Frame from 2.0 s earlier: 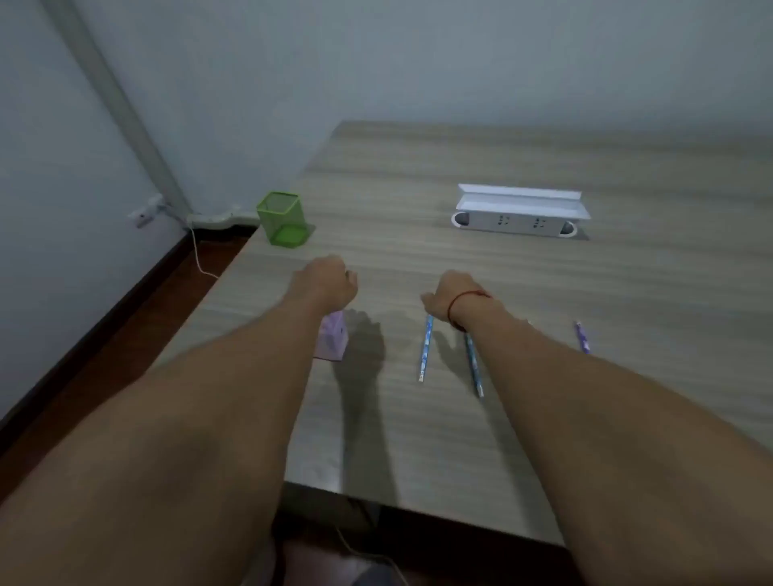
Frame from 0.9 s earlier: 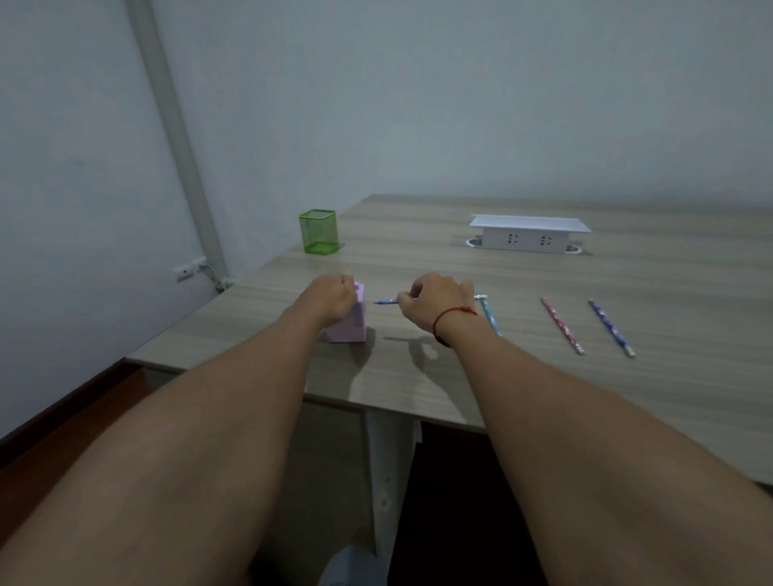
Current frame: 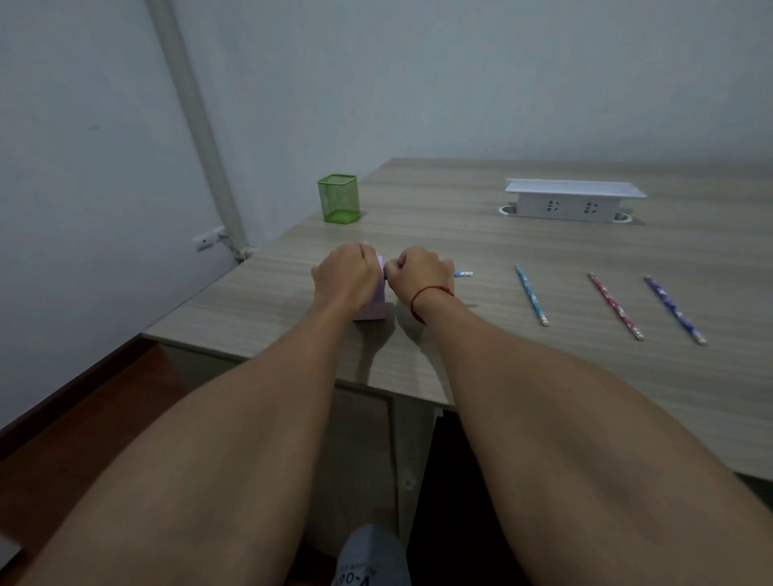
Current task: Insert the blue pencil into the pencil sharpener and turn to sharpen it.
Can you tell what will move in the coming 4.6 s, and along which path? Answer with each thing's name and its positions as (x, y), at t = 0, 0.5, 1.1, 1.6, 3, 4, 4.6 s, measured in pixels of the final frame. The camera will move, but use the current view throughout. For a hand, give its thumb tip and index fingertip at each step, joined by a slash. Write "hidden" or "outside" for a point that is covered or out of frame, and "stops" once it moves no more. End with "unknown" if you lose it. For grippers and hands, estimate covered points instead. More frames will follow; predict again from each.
pink crank pencil sharpener: (373, 296) (366, 288) (360, 285) (350, 286) (351, 278) stops
blue patterned pencil: (457, 274) (395, 273) (399, 253) stops
left hand: (362, 244)/(365, 264) (345, 243)/(353, 263) (317, 246)/(327, 259) (326, 316)/(333, 317) (315, 247)/(323, 246) (328, 303)/(327, 309) (327, 274)/(327, 272)
right hand: (395, 261)/(395, 279) (409, 260)/(416, 274) (381, 241)/(387, 241) (352, 312)/(348, 247) (351, 283)/(348, 256) (350, 293)/(342, 250) (354, 292)/(344, 242)

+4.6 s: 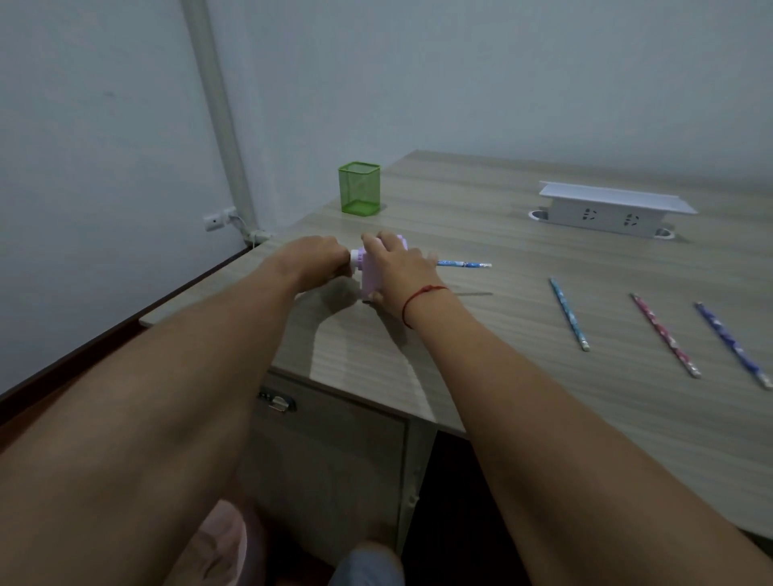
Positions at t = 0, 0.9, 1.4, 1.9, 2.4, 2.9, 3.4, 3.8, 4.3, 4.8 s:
left hand: (344, 270)/(344, 267) (340, 303)/(342, 294) (337, 244)/(339, 245) (343, 269)/(343, 260) (341, 268)/(340, 268) (339, 235)/(334, 237) (341, 245)/(333, 248) (346, 263)/(337, 262) (344, 269)/(340, 267) (347, 224)/(331, 228)
right hand: (372, 294)/(366, 238) (368, 291)/(365, 241) (370, 275)/(364, 233) (369, 286)/(365, 222) (367, 286)/(360, 235) (360, 282)/(360, 236) (362, 287)/(362, 223) (368, 281)/(363, 232) (369, 269)/(362, 236) (365, 263)/(362, 238)

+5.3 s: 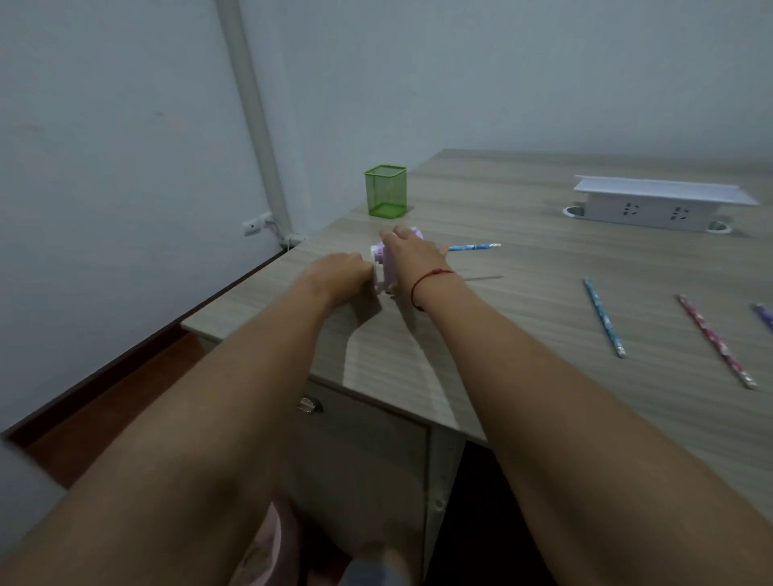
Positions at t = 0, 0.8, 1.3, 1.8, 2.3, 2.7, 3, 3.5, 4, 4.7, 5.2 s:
left hand: (369, 284)/(370, 278) (366, 235)/(352, 240) (366, 277)/(358, 278) (367, 222)/(356, 224) (369, 277)/(359, 278) (365, 254)/(361, 253) (365, 221)/(352, 222) (365, 280)/(361, 278) (358, 242)/(354, 241) (363, 277)/(361, 272) (363, 220)/(353, 223)

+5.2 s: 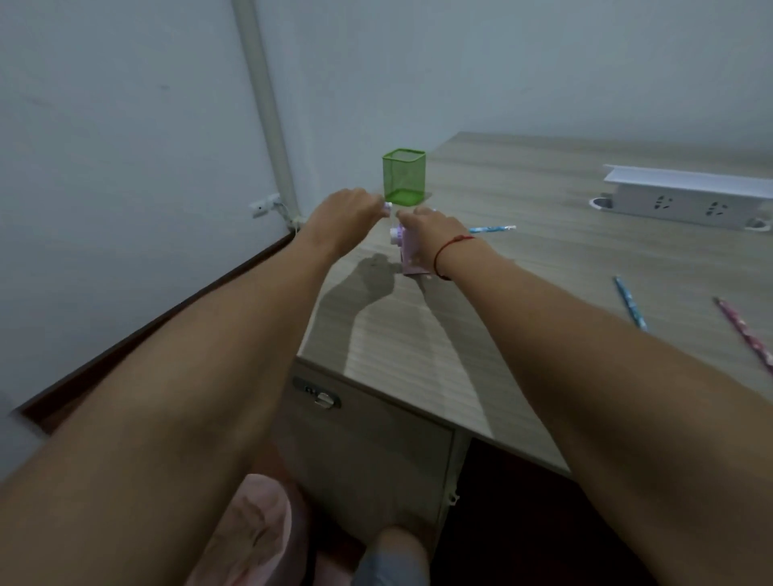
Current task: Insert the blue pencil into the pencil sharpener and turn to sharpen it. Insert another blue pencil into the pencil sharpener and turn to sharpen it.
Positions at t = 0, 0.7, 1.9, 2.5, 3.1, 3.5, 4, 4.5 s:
pink crank pencil sharpener: (412, 248) (414, 246) (411, 248) (422, 243) (446, 251) (495, 266) (506, 275) (504, 277)
blue patterned pencil: (477, 230) (477, 230) (477, 230) (489, 240) (500, 250) (560, 266) (569, 295) (546, 301)
left hand: (385, 209)/(373, 211) (383, 261)/(380, 259) (385, 263)/(382, 261) (386, 241)/(385, 233) (439, 217)/(444, 225) (489, 231)/(494, 233) (497, 238)/(503, 235) (495, 238)/(503, 237)
right hand: (410, 250)/(404, 226) (409, 253)/(406, 227) (407, 258)/(402, 227) (456, 223)/(448, 216) (514, 248)/(509, 245) (574, 275)/(571, 274) (582, 292)/(591, 290) (659, 306)/(653, 292)

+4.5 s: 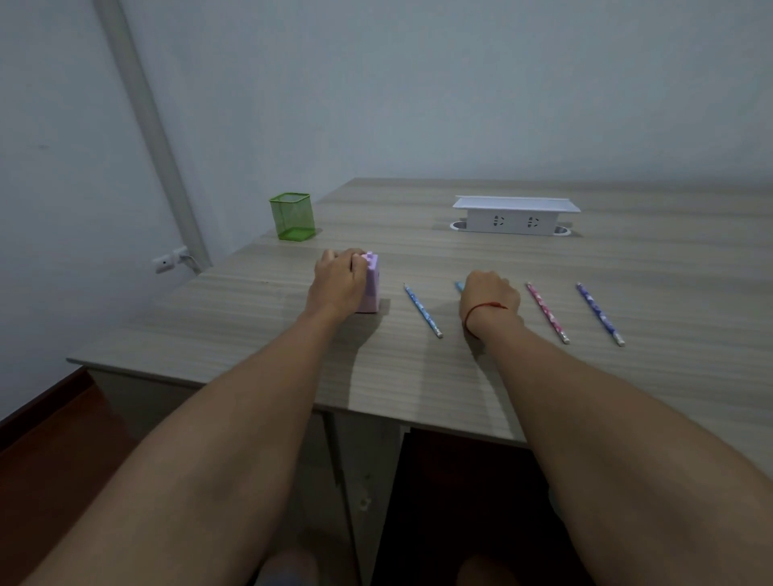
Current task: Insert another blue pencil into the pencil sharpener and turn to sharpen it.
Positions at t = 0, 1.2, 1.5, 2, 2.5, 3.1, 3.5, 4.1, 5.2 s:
pink crank pencil sharpener: (367, 285) (327, 290) (327, 289) (312, 291) (313, 288) (310, 287) (307, 284) stops
blue patterned pencil: (461, 290) (374, 277) (371, 274) (356, 259) stops
left hand: (352, 254)/(363, 254) (314, 260)/(323, 258) (312, 259)/(324, 261) (286, 313)/(298, 305) (284, 315)/(291, 317) (261, 267)/(277, 264) (257, 286)/(277, 277) (280, 293)/(283, 293) (281, 302)/(286, 299)
right hand: (480, 292)/(479, 284) (343, 273)/(347, 289) (343, 271)/(348, 286) (314, 305)/(303, 255) (307, 304)/(306, 257) (314, 291)/(307, 269) (310, 288)/(306, 265) stops

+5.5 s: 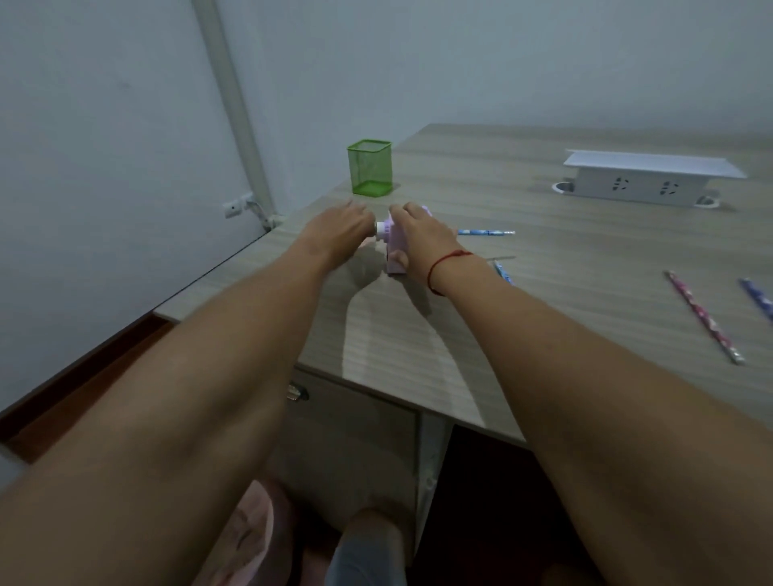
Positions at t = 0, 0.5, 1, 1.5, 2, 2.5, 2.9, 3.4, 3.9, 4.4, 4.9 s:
left hand: (355, 224)/(363, 222) (359, 207)/(360, 206) (365, 267)/(366, 263) (347, 206)/(357, 202) (353, 222)/(358, 225) (363, 259)/(363, 257) (345, 210)/(357, 211) (358, 190)/(362, 191) (359, 251)/(361, 249) (363, 231)/(363, 231) (359, 232)/(364, 231)
right hand: (397, 246)/(393, 219) (393, 245)/(389, 225) (389, 253)/(382, 225) (390, 245)/(384, 220) (391, 245)/(386, 224) (390, 238)/(384, 212) (392, 237)/(388, 216) (391, 239)/(384, 225) (388, 236)/(382, 224) (386, 237)/(382, 213) (385, 256)/(384, 196)

